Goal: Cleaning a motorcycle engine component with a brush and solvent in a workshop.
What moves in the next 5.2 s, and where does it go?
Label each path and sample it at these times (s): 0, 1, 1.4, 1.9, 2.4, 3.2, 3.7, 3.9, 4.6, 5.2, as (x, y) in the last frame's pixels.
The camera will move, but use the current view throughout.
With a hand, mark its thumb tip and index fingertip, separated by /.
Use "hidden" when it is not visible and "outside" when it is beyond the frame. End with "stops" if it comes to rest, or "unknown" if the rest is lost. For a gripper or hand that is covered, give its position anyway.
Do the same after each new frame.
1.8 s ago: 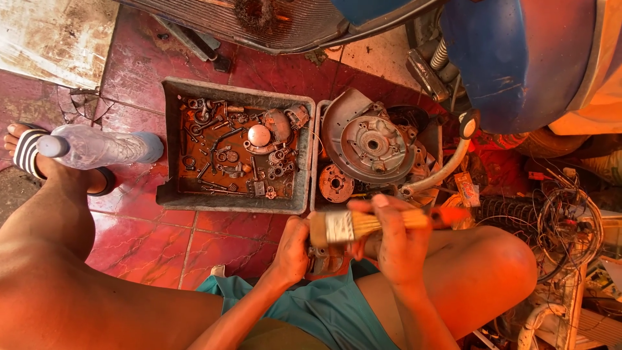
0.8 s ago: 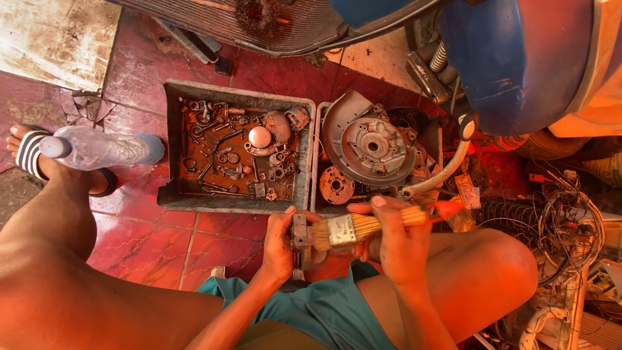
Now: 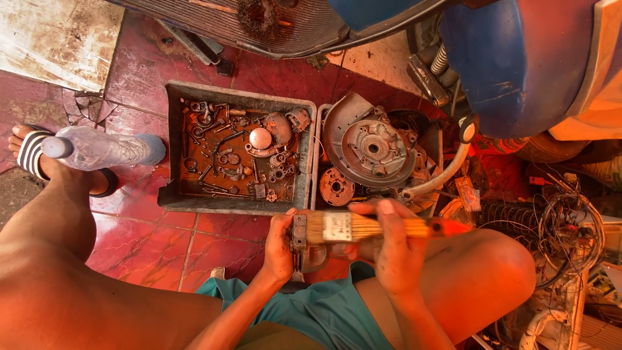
paintbrush with yellow handle and red tip: (387, 227) (376, 220) (386, 227) (365, 237) (354, 244) (348, 259) (372, 223) (357, 224) (363, 228) (366, 231)
domed metal engine cover: (308, 243) (289, 233) (280, 227) (273, 225) (262, 222) (263, 218) stops
left hand: (284, 218)/(305, 216) (268, 201)/(302, 212) (260, 194)/(286, 205) (256, 193)/(272, 214) (246, 193)/(259, 213) (245, 204)/(260, 193) (236, 195)/(253, 213) (232, 194)/(250, 213) (241, 198)/(252, 202) (236, 199)/(253, 197)
right hand: (387, 210)/(363, 206) (372, 199)/(347, 206) (380, 205)/(356, 208) (352, 219)/(332, 222) (339, 224)/(324, 229) (329, 240)/(314, 242) (365, 201)/(338, 205) (351, 206)/(326, 209) (360, 211)/(338, 209) (367, 213)/(344, 212)

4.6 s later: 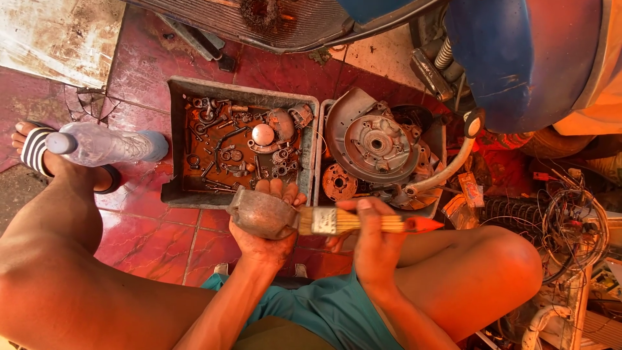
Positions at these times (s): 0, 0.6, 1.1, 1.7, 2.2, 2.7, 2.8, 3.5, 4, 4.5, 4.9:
paintbrush with yellow handle and red tip: (367, 223) (371, 226) (349, 257) (349, 257) (348, 263) (339, 262) (341, 266) (342, 263) (341, 261) (342, 258) (345, 252)
left hand: (245, 192)/(256, 197) (241, 193)/(257, 191) (244, 200)/(261, 185) (249, 199)/(265, 185) (244, 197)/(261, 184) (242, 198)/(258, 184) (243, 197)/(261, 183) (244, 199)/(268, 186) (238, 196)/(257, 181) (239, 197)/(264, 184) (234, 198)/(252, 181)
right hand: (365, 206)/(343, 204) (372, 208)/(348, 207) (330, 236)/(323, 233) (329, 233)/(322, 226) (332, 242)/(324, 232) (319, 241)/(324, 226) (311, 261)/(320, 234) (313, 253)/(319, 237) (314, 244)/(324, 228) (321, 240)/(315, 233) (326, 227)/(319, 218)

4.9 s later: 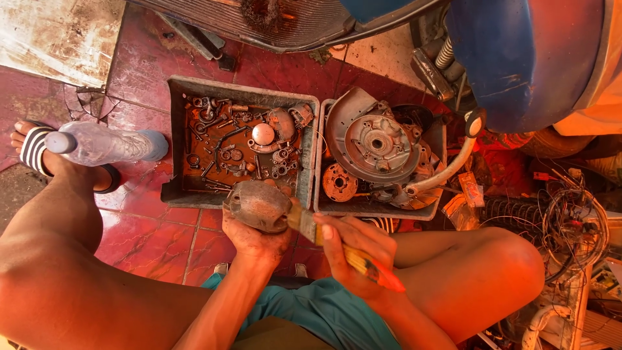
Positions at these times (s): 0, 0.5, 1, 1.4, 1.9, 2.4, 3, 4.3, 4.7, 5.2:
paintbrush with yellow handle and red tip: (345, 251) (353, 257) (349, 260) (353, 255) (360, 239) (354, 244) (353, 248) (368, 235) (372, 231) (368, 230)
domed metal engine cover: (259, 206) (263, 207) (261, 206) (265, 207) (302, 226) (304, 226) (302, 225) (293, 219) stops
left hand: (233, 197)/(251, 180) (239, 198)/(254, 184) (239, 194)/(262, 182) (232, 193)/(257, 181) (277, 192)/(297, 192) (276, 197)/(292, 192) (273, 194)/(294, 192) (269, 188)/(293, 196) stops
right hand: (326, 226)/(319, 216) (335, 234)/(328, 224) (329, 233)/(320, 223) (338, 235)/(326, 225) (338, 218)/(328, 214) (326, 226)/(316, 217) (319, 230)/(309, 223) (338, 222)/(332, 213) (345, 217)/(334, 217) (335, 212)/(327, 211)

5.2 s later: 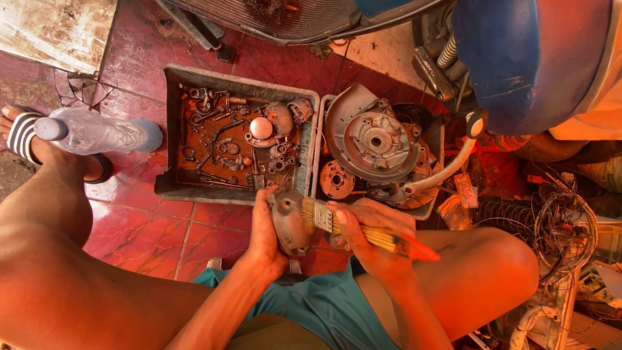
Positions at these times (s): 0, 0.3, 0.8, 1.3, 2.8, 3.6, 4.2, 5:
paintbrush with yellow handle and red tip: (369, 232) (369, 233) (365, 250) (355, 254) (336, 262) (344, 260) (374, 231) (379, 227)
domed metal engine cover: (292, 223) (291, 222) (292, 217) (304, 223) (270, 204) (272, 206) (307, 233) (315, 242)
left hand: (269, 190)/(294, 196) (266, 189)/(290, 194) (262, 187)/(286, 192) (273, 195)/(291, 187) (236, 191)/(256, 186) (241, 189)/(262, 185) (289, 197)/(303, 192) (295, 199)/(323, 211)
right hand: (337, 213)/(328, 211) (340, 215)/(330, 218) (334, 232)/(328, 227) (319, 241)/(311, 234) (306, 246)/(298, 239) (315, 244)/(309, 237) (351, 212)/(340, 206) (361, 202)/(347, 199)

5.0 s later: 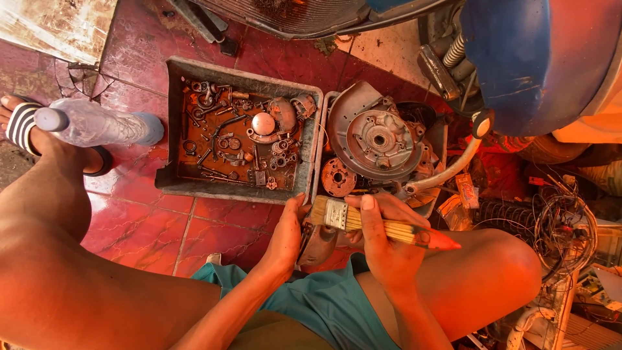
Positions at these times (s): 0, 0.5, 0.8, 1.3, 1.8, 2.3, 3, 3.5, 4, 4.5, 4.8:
paintbrush with yellow handle and red tip: (383, 226) (390, 215) (386, 213) (351, 251) (338, 244) (361, 230) (348, 231) (341, 231) (344, 235) (384, 206) (390, 214)
domed metal engine cover: (316, 240) (315, 239) (317, 236) (314, 239) (312, 236) (315, 223) (311, 220) (311, 222) (311, 227) (313, 227) (316, 233)
left hand: (296, 197)/(324, 209) (301, 194)/(304, 187) (305, 193)/(307, 188) (283, 198)/(295, 191) (280, 201)/(315, 206) (287, 195)/(316, 194) (281, 186)/(296, 189) (288, 187)/(304, 192) (278, 190)/(291, 194) (284, 195)/(319, 198) (290, 200)/(318, 202)
right hand: (365, 200)/(351, 198) (375, 188)/(354, 194) (373, 182)/(356, 180) (321, 237)/(318, 226) (315, 220)/(311, 211) (340, 206)/(333, 198) (329, 203)/(320, 200) (319, 202)/(314, 193) (320, 209)/(313, 205) (371, 179)/(349, 183) (379, 191)/(358, 194)

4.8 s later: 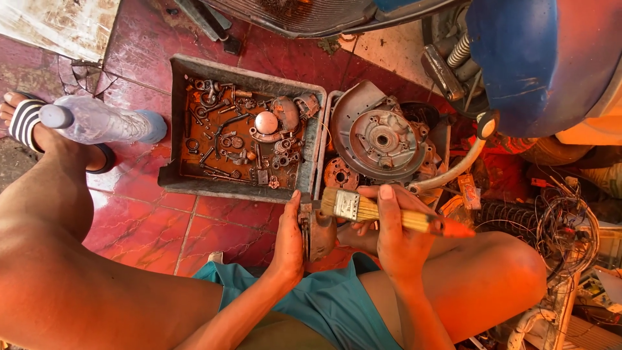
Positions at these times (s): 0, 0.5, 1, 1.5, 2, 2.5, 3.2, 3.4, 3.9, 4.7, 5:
paintbrush with yellow handle and red tip: (395, 215) (412, 224) (416, 223) (411, 226) (400, 215) (405, 224) (396, 210) (393, 209) (405, 210) (382, 215) (383, 219)
domed metal engine cover: (319, 231) (324, 239) (328, 248) (329, 250) (327, 248) (328, 238) (333, 244) stops
left hand: (293, 198)/(322, 201) (301, 208)/(321, 215) (311, 214)/(340, 233) (312, 217)/(337, 236) (307, 221)/(317, 233) (311, 203)/(308, 240) (322, 209)/(320, 240) stops
right hand: (384, 191)/(363, 193) (412, 199)/(381, 199) (418, 201)/(389, 196) (408, 200)/(381, 198) (394, 192)/(368, 196) (392, 197)/(369, 198) (381, 191)/(369, 192) (381, 187)/(362, 189) (393, 188)/(374, 189) (363, 194)/(348, 200) (365, 196)/(349, 206)

